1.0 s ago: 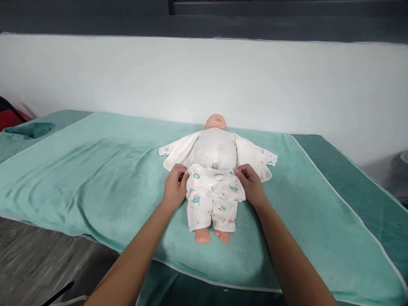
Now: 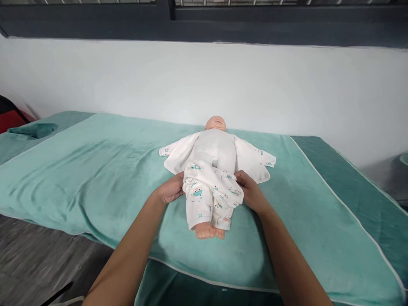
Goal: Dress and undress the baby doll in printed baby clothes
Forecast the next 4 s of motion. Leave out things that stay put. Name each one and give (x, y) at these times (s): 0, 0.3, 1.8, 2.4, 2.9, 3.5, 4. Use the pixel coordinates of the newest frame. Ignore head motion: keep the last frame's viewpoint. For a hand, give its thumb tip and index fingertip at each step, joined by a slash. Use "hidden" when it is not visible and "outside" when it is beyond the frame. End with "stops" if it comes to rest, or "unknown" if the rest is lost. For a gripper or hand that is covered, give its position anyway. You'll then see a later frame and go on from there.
printed baby pants: (212, 194) (212, 192) (217, 190) (216, 192) (214, 192) (213, 193) (210, 184)
left hand: (196, 186)/(200, 174) (197, 182)/(201, 176) (197, 188)/(200, 180) (195, 178)/(194, 169) (192, 170)/(194, 165) (197, 167)/(195, 167) (197, 152)/(194, 149)
right hand: (230, 180)/(233, 182) (229, 179)/(229, 180) (233, 177)/(232, 176) (238, 171)/(236, 175) (238, 166)/(236, 164) (232, 167)/(235, 168) (229, 147)/(233, 152)

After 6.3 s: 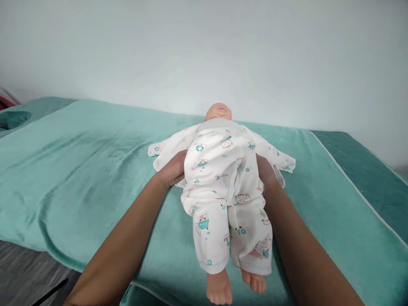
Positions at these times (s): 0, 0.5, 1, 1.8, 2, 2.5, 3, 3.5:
printed baby pants: (224, 191) (221, 194) (209, 195) (210, 193) (213, 192) (213, 193) (215, 191) (213, 186)
left hand: (203, 158)/(206, 153) (198, 152)/(203, 153) (192, 152)/(192, 149) (199, 127)/(195, 131) (194, 126)/(190, 131) (201, 124)/(198, 128) (202, 127)/(206, 124) (196, 141)/(200, 128)

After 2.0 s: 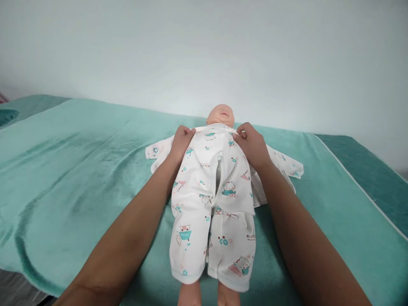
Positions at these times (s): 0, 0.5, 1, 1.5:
left hand: (194, 129)/(189, 133) (201, 126)/(197, 131) (202, 130)/(207, 126) (195, 144)/(200, 131)
right hand: (234, 136)/(237, 138) (234, 131)/(236, 140) (233, 129)/(229, 130) (240, 158)/(237, 145)

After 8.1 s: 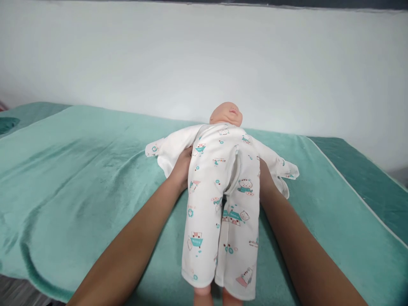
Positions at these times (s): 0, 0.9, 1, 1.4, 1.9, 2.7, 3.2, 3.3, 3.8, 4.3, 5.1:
baby doll: (225, 150) (221, 165) stops
printed baby pants: (224, 204) (214, 209) (216, 211) (217, 205) (215, 235) (218, 220) (222, 232) stops
printed baby shirt: (266, 158) (266, 158) (266, 158) (266, 158) (266, 158) (266, 158) (266, 158) (266, 158) (266, 158) (259, 169) (260, 171)
right hand: (242, 158)/(239, 156) (243, 292)/(242, 260) outside/(229, 277) (207, 260)/(201, 262) outside outside outside (265, 262)/(256, 252) (248, 217)/(242, 209) (235, 202)/(230, 188) (246, 218)/(239, 213)

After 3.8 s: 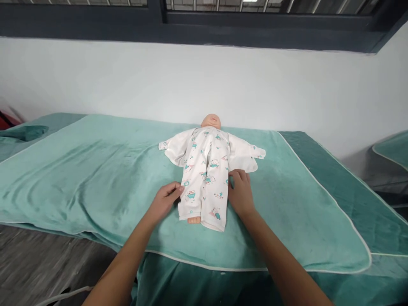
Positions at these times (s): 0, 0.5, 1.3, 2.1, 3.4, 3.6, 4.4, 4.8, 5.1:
printed baby shirt: (238, 153) (238, 152) (238, 153) (210, 148) (212, 156) stops
left hand: (183, 184)/(181, 194) (196, 167)/(198, 164) (191, 177)/(192, 180) (166, 155)/(165, 156) (208, 125)/(210, 126) (211, 128)/(211, 130) (213, 126)/(212, 126) stops
right hand: (228, 180)/(224, 175) (220, 173)/(217, 166) (227, 180)/(223, 179) (228, 154)/(227, 154) (215, 127)/(218, 132) (216, 124)/(217, 130) (213, 127)/(214, 128) (212, 131)/(213, 130) (210, 133)/(213, 128)

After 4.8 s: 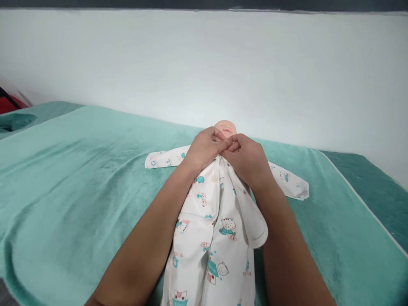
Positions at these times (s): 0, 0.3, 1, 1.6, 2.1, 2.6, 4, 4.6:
printed baby shirt: (219, 184) (219, 183) (218, 181) (219, 179) (218, 181) (217, 184) (212, 193) (214, 193)
left hand: (232, 141)/(226, 140) (228, 143)/(224, 138) (222, 156)/(221, 161) (225, 159)/(218, 163) (227, 163)/(224, 165) (230, 170)/(223, 162) (225, 186)/(221, 184) (223, 186)/(220, 183)
right hand: (224, 150)/(226, 148) (221, 152)/(227, 144) (227, 178)/(230, 181) (233, 167)/(232, 165) (224, 173)/(226, 166) (218, 180)/(222, 165) (224, 178)/(226, 198) (225, 178)/(225, 195)

